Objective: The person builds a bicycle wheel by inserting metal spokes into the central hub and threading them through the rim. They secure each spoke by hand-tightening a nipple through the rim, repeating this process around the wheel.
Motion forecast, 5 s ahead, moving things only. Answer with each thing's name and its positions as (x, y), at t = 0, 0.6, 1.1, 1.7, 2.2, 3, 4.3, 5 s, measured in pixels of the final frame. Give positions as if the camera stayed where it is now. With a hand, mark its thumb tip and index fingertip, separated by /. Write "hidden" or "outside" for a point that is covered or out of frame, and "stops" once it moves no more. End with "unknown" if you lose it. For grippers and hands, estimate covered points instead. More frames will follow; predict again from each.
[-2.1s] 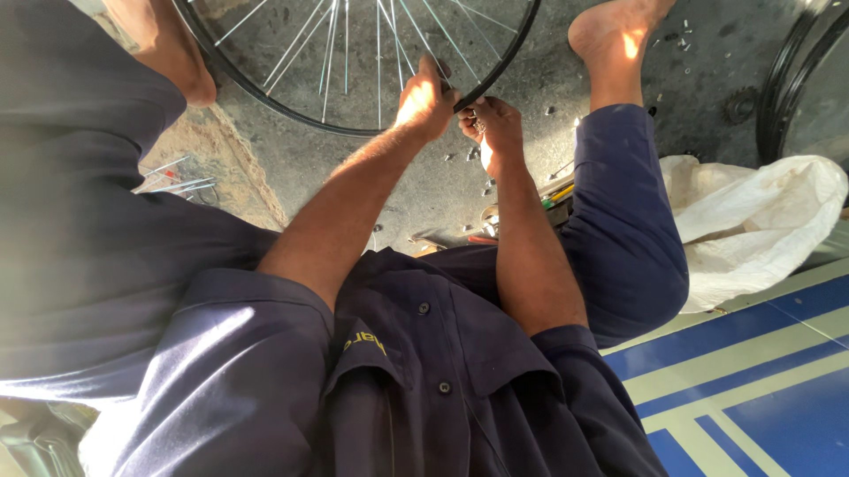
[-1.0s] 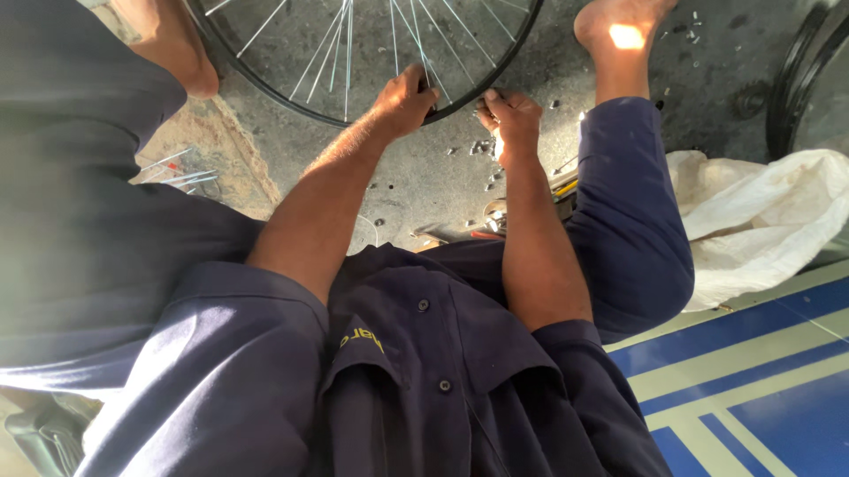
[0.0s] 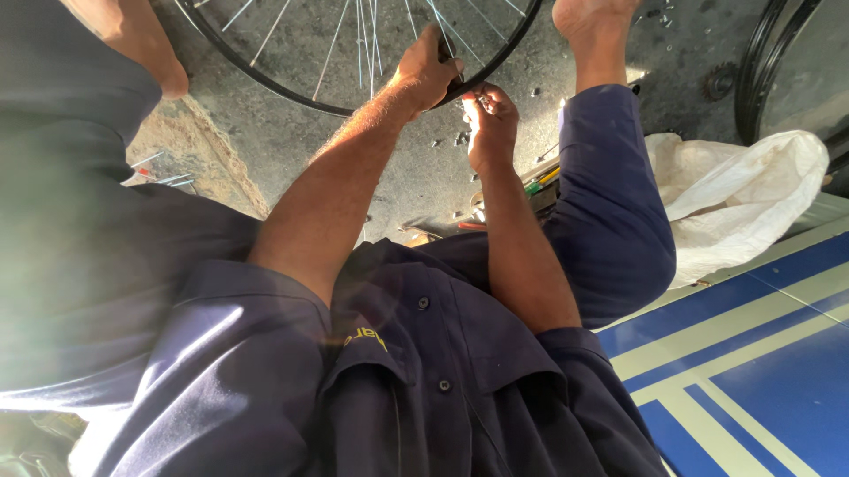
black bicycle wheel with metal spokes: (359, 38) (362, 40) (367, 24) (365, 16) (361, 22) (366, 10) outside outside
left hand: (458, 64)/(442, 50) (459, 65)/(442, 57) (462, 76)/(450, 57) (466, 75)/(451, 55) (468, 74)/(454, 55) (475, 72)/(462, 55) (489, 69)/(472, 67) outside
right hand: (465, 94)/(469, 91) (461, 93)/(464, 95) (469, 97)/(473, 91) (464, 99)/(469, 92) (463, 107)/(466, 92) (491, 89)/(479, 88) (493, 71)/(492, 77) (504, 60)/(505, 72)

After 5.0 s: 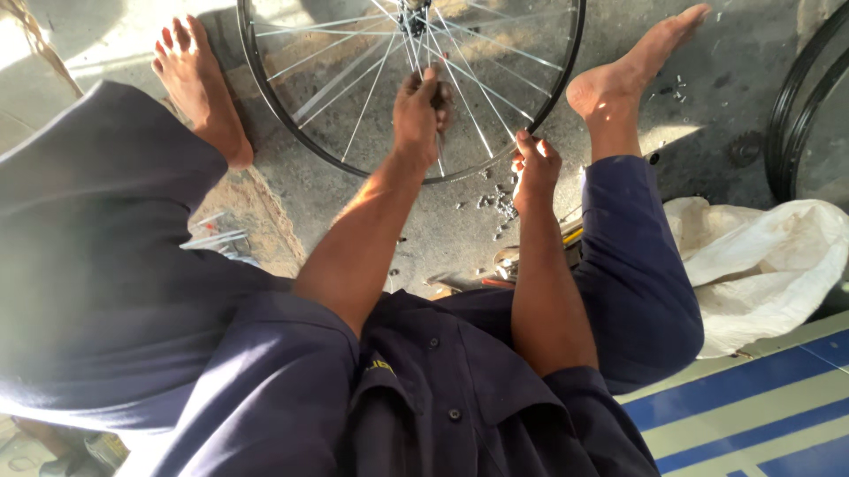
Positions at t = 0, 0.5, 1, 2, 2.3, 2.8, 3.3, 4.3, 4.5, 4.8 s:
black bicycle wheel with metal spokes: (411, 60) (406, 87) (402, 102) (398, 111) (397, 112) (398, 116) stops
left hand: (433, 70)/(442, 69) (412, 130)/(408, 116) (467, 151)/(456, 154) (486, 139)/(469, 134) stops
right hand: (521, 133)/(523, 144) (517, 133)/(517, 144) (526, 150)/(520, 147) (497, 164)/(505, 169) (494, 171)/(495, 166) (494, 166)/(492, 160) (492, 165)/(494, 161) (478, 171)/(484, 164) (478, 170)/(482, 168) (495, 168)/(496, 169)

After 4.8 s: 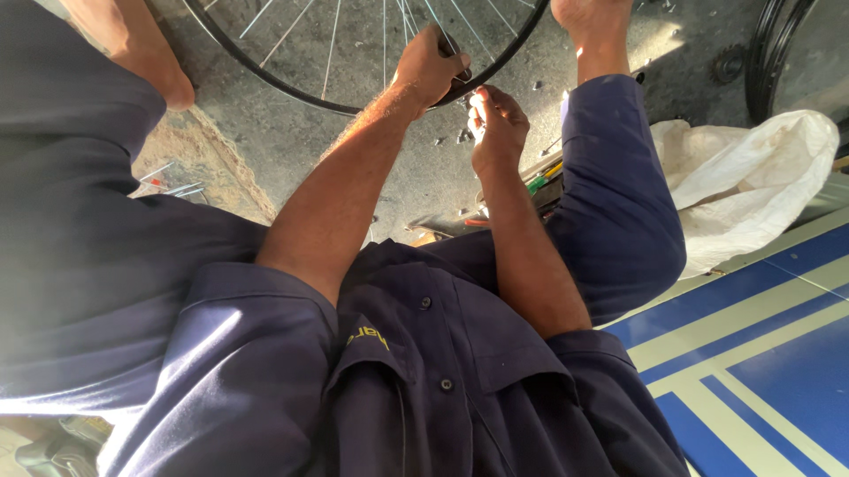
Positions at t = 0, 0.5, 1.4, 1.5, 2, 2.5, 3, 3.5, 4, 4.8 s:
black bicycle wheel with metal spokes: (367, 38) (366, 38) (366, 38) (367, 38) (365, 22) outside outside (357, 7) (358, 5) (326, 13)
left hand: (467, 58)/(450, 54) (466, 57)/(452, 53) (466, 58)/(448, 53) (463, 59)/(446, 57) (454, 77)/(456, 61) (464, 76)/(475, 63) (456, 76)/(468, 66) (459, 79)/(471, 72) (457, 80)/(444, 82) (478, 61)/(475, 65)
right hand: (482, 94)/(484, 95) (472, 94)/(475, 86) (470, 89)/(473, 87) (469, 91)/(475, 89) (475, 88)/(477, 83) (487, 111)/(495, 84) (470, 110)/(468, 83) (491, 112)/(500, 94) (472, 93)/(476, 86) (487, 70)/(486, 64)

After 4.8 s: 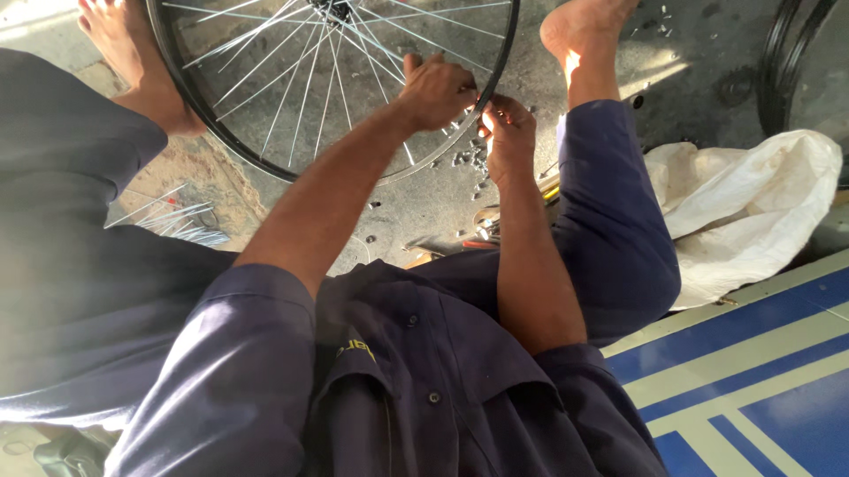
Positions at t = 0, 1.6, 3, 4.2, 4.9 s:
black bicycle wheel with metal spokes: (334, 60) outside outside (346, 1) outside
left hand: (475, 99)/(473, 102) outside outside unknown
right hand: (484, 106)/(484, 101) (514, 84)/(496, 95) (514, 84)/(502, 91) (511, 84)/(500, 92) (515, 86)/(503, 98)

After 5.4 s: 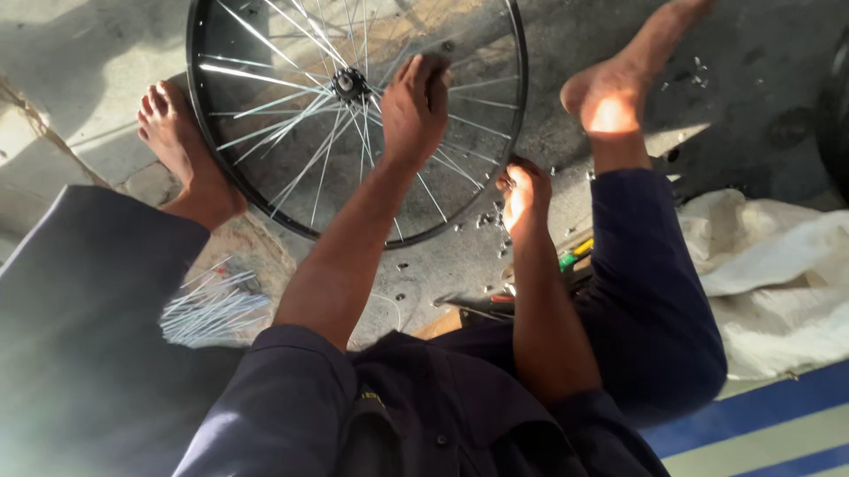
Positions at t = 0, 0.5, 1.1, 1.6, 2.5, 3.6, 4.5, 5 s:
black bicycle wheel with metal spokes: (356, 93) (352, 169) (366, 175) (383, 176) (349, 185) (351, 181) (353, 118) (356, 110)
left hand: (441, 76)/(445, 68) (454, 185)/(430, 176) (448, 209)/(438, 210) (439, 207)/(431, 205) (444, 193)/(432, 183) (446, 194)/(434, 186) (459, 191)/(444, 182) (450, 198)/(443, 189)
right hand: (512, 169)/(510, 161) (494, 175)/(492, 166) (494, 179)/(494, 172) (503, 166)/(502, 160) (458, 216)/(459, 207) (449, 212)/(454, 206) (466, 209)/(470, 194) (475, 207)/(478, 195)

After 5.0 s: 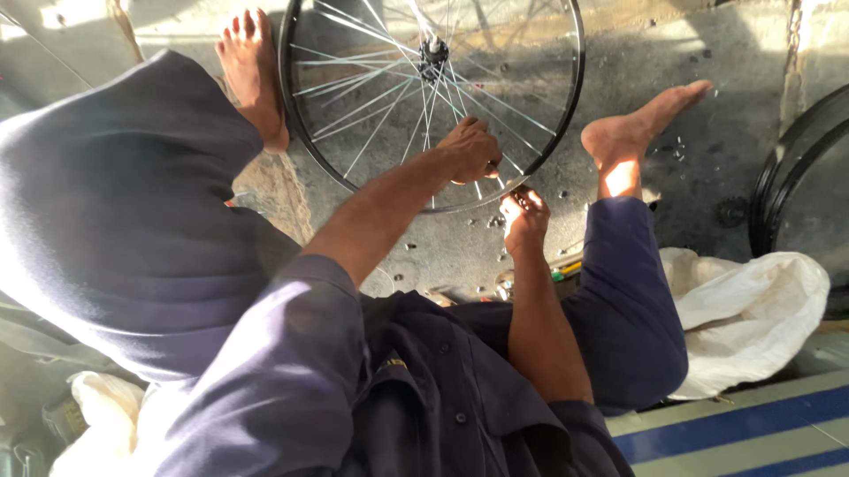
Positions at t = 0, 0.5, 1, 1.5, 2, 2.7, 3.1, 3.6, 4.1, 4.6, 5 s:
black bicycle wheel with metal spokes: (432, 77) (422, 53) (425, 61) (424, 58) (426, 69) (426, 76) (423, 82) (422, 85) (420, 91) (419, 107) (416, 130)
left hand: (498, 176)/(490, 169) (499, 179)/(506, 171) (506, 179)/(505, 176) (509, 180)/(506, 176) (508, 182)/(506, 178) (510, 179)/(505, 178) (509, 176)/(504, 174) (492, 143)/(495, 132) (443, 97)/(429, 98) (418, 151)/(413, 148) (472, 186)/(457, 177)

